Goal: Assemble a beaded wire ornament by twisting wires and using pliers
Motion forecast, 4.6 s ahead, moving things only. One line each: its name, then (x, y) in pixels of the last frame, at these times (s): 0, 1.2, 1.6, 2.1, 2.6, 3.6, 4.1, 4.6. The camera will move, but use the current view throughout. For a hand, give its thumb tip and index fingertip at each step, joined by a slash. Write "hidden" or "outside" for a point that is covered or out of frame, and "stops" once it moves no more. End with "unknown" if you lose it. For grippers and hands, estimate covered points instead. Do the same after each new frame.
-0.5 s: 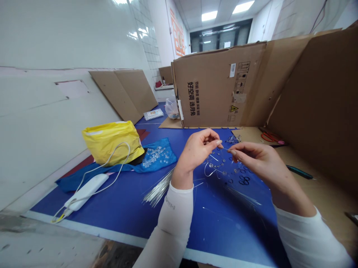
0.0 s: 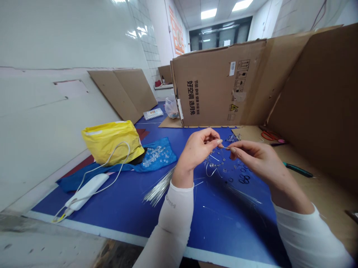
beaded wire ornament: (218, 161) (211, 151) (206, 148) (210, 151) (218, 156) (220, 156) (216, 155) (217, 156)
green-handled pliers: (291, 167) hidden (274, 165) (275, 166) (275, 167) hidden hidden hidden
left hand: (221, 141)/(220, 141) (204, 132)/(202, 133) (199, 129)/(197, 130) (205, 131)/(203, 132) (219, 140)/(217, 140) (220, 140)/(218, 140) (217, 137)/(215, 137) (218, 139)/(216, 138)

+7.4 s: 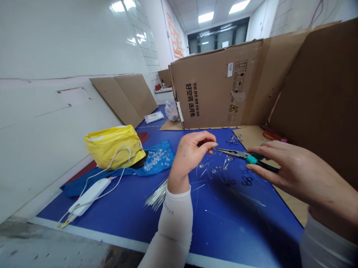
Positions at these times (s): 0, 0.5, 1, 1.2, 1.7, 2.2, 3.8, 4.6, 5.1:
beaded wire ornament: (215, 165) (215, 166) (218, 164) (219, 165) (219, 165) (218, 164) (210, 155) (217, 161) (219, 165)
green-handled pliers: (249, 157) (249, 157) (255, 158) (254, 160) (252, 160) (250, 159) (278, 170) (304, 175) (304, 175)
left hand: (216, 143)/(216, 147) (216, 144)/(216, 146) (219, 145)/(215, 146) (219, 146)/(215, 148) (220, 146)/(215, 149) (220, 144)/(214, 148) (204, 131)/(200, 132) (219, 136)/(214, 137) (224, 141)/(219, 141)
right hand: (248, 166)/(243, 153) (249, 166)/(244, 153) (254, 167)/(247, 152) (253, 170)/(246, 153) (252, 170)/(246, 154) (249, 170)/(244, 155) (275, 156)/(282, 168) (230, 149)/(229, 153) (231, 151)/(231, 158)

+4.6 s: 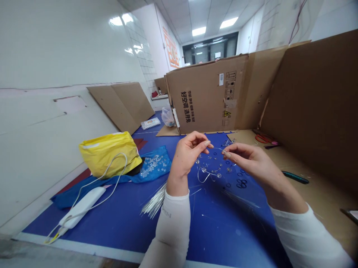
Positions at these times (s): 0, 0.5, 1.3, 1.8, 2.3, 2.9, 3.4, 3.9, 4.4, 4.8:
beaded wire ornament: (211, 165) (213, 168) (212, 167) (212, 167) (213, 170) (213, 171) (214, 173) (213, 169) (214, 170) (213, 166)
left hand: (212, 141)/(208, 142) (217, 145)/(212, 145) (218, 146)/(214, 147) (217, 147)/(214, 147) (217, 153)/(219, 149) (221, 152)/(220, 152) (222, 150)/(220, 152) (219, 150)/(216, 151) (220, 150)/(217, 152) (215, 147)/(217, 147)
right hand: (223, 153)/(222, 156) (223, 154)/(224, 162) (220, 153)/(220, 155) (219, 154)/(217, 158) (223, 152)/(220, 157) (222, 151)/(219, 152) (222, 149)/(223, 156) (227, 147)/(220, 154) (223, 154)/(219, 154) (222, 149)/(223, 157)

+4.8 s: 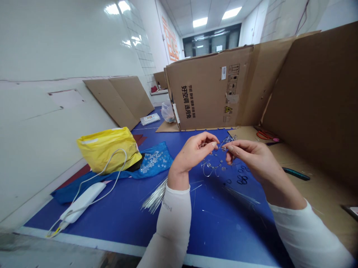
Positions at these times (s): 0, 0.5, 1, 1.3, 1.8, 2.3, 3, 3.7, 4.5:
right hand: (225, 146)/(225, 153) (225, 143)/(224, 147) (221, 148)/(222, 148) (222, 149)/(222, 147) (220, 152)/(216, 150) (221, 152)/(219, 151) (228, 147)/(221, 145) (232, 149)/(224, 145) (227, 148)/(225, 151)

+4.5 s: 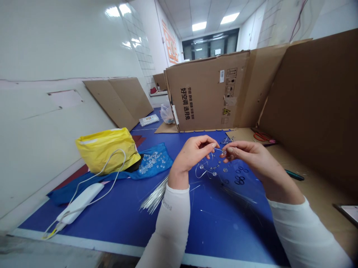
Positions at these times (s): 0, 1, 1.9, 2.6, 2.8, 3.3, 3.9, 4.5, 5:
beaded wire ornament: (210, 165) (215, 165) (221, 177) (228, 173) (229, 172) (222, 166) (217, 167) stops
left hand: (217, 145)/(218, 148) (221, 150)/(224, 152) (226, 154)/(227, 161) (227, 149)/(228, 156) (228, 149)/(229, 156) (225, 148)/(224, 149) (229, 147)/(221, 148) (232, 148)/(219, 150) (233, 149)/(220, 151)
right hand: (224, 149)/(222, 152) (227, 146)/(228, 148) (234, 152)/(234, 155) (230, 147)/(240, 154) (230, 147)/(240, 155) (230, 145)/(238, 152) (227, 149)/(232, 154) (223, 148)/(227, 154) (224, 148)/(226, 154)

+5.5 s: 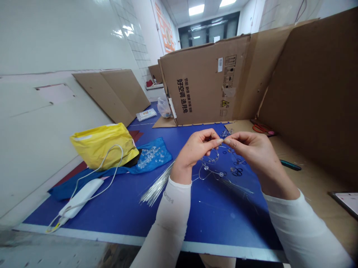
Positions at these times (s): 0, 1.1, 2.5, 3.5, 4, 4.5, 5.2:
left hand: (230, 141)/(218, 144) (223, 137)/(220, 147) (220, 137)/(218, 147) (222, 143)/(221, 148) (216, 135)/(215, 140) (214, 132)/(213, 137) (215, 132)/(216, 137)
right hand: (222, 138)/(224, 144) (221, 140)/(223, 145) (224, 139)/(226, 144) (228, 138)/(226, 143) (234, 129)/(226, 138) (229, 140)/(226, 141) (230, 140)/(230, 145)

